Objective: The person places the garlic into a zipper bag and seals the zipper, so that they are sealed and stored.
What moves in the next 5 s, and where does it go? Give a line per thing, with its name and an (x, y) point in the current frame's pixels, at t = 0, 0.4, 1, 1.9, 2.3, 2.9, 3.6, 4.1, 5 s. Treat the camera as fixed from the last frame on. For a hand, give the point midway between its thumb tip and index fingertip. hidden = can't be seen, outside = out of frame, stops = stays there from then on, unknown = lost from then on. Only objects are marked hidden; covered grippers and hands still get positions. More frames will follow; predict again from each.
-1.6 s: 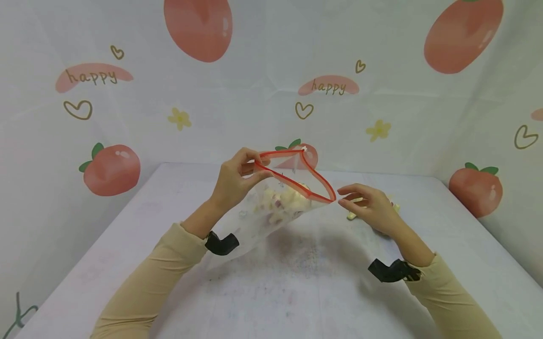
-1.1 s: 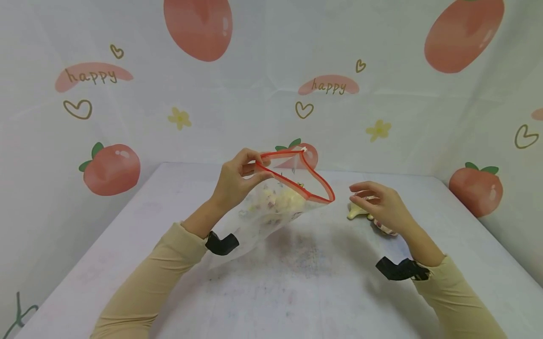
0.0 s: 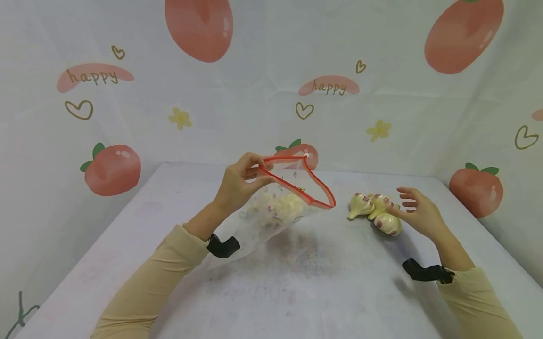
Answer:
garlic bulb: (388, 224) (388, 224) (389, 221) (394, 209) (391, 202) (381, 194) (369, 185) (361, 180) (336, 183)
right hand: (391, 199) (391, 213) (389, 223) (395, 211) (390, 203) (381, 194) (369, 185) (361, 182) (336, 185)

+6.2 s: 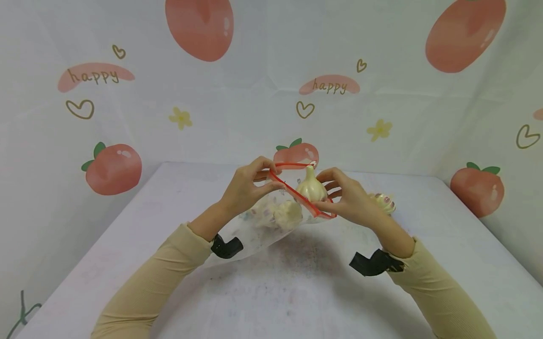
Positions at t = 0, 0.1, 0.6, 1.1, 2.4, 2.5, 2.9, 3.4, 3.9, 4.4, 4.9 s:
garlic bulb: (311, 190) (310, 190) (306, 191) (299, 213) stops
right hand: (314, 193) (312, 194) (307, 194) (310, 195) (359, 188) (363, 187) (377, 188) (384, 191) (383, 194) (381, 198) (381, 200)

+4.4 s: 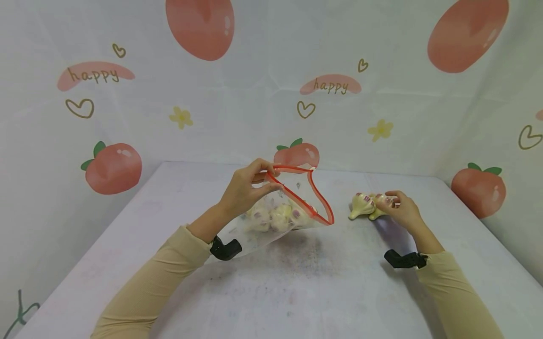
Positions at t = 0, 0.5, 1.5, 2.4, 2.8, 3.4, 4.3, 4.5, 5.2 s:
garlic bulb: (384, 204) (384, 204) (387, 199) (386, 192) (383, 188) (376, 184) (357, 183) (354, 182) (336, 184)
right hand: (381, 199) (381, 200) (390, 196) (391, 188) (388, 184) (380, 180) (360, 180) (357, 180) (340, 183)

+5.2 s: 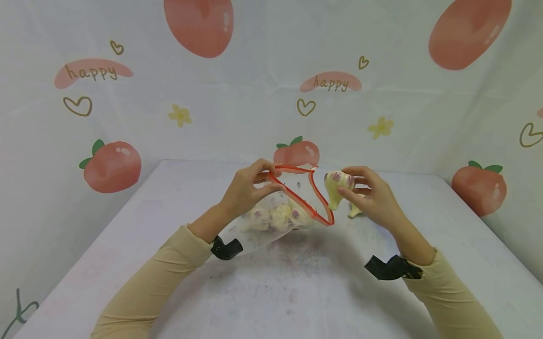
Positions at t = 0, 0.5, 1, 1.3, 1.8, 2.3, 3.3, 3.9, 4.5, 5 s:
garlic bulb: (338, 185) (325, 188) (314, 192) (308, 194) (301, 198) (286, 204) hidden hidden hidden hidden
right hand: (340, 182) (326, 187) (314, 190) (309, 193) (302, 195) (299, 197) (347, 183) (364, 189) (365, 194) (361, 199)

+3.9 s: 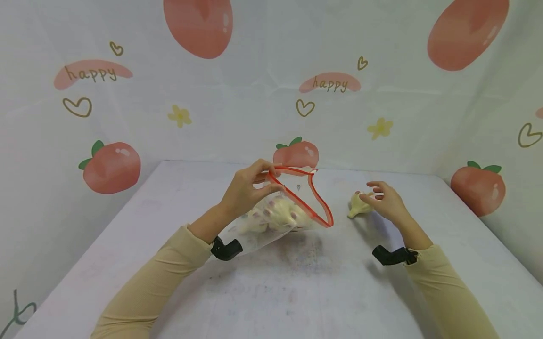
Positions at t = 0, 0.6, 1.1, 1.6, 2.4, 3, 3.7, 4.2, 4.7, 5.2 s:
garlic bulb: (361, 203) (361, 203) (363, 203) (363, 199) (366, 188) (360, 184) (356, 183) (352, 182) (347, 184) (339, 189)
right hand: (363, 189) (364, 194) (360, 200) (362, 196) (363, 184) (358, 181) (355, 181) (349, 182) (343, 183) (336, 187)

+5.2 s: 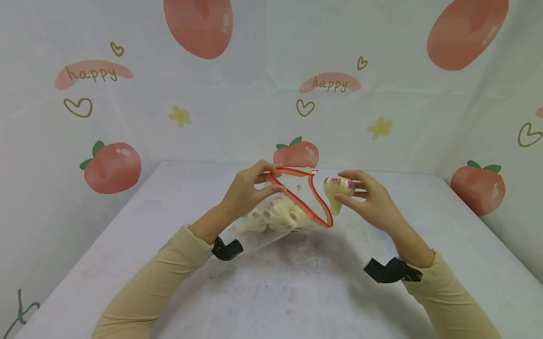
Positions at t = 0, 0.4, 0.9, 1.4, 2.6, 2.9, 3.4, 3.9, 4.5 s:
garlic bulb: (339, 190) (331, 193) (321, 196) (316, 197) (302, 198) (297, 198) (295, 198) (296, 200) hidden
left hand: (277, 185) (279, 185) (280, 185) (279, 186) (280, 184) (281, 184) (280, 185) (280, 190) (316, 226)
right hand: (336, 187) (329, 191) (319, 195) (313, 196) (299, 197) (299, 195) (315, 185) (307, 185) (310, 184)

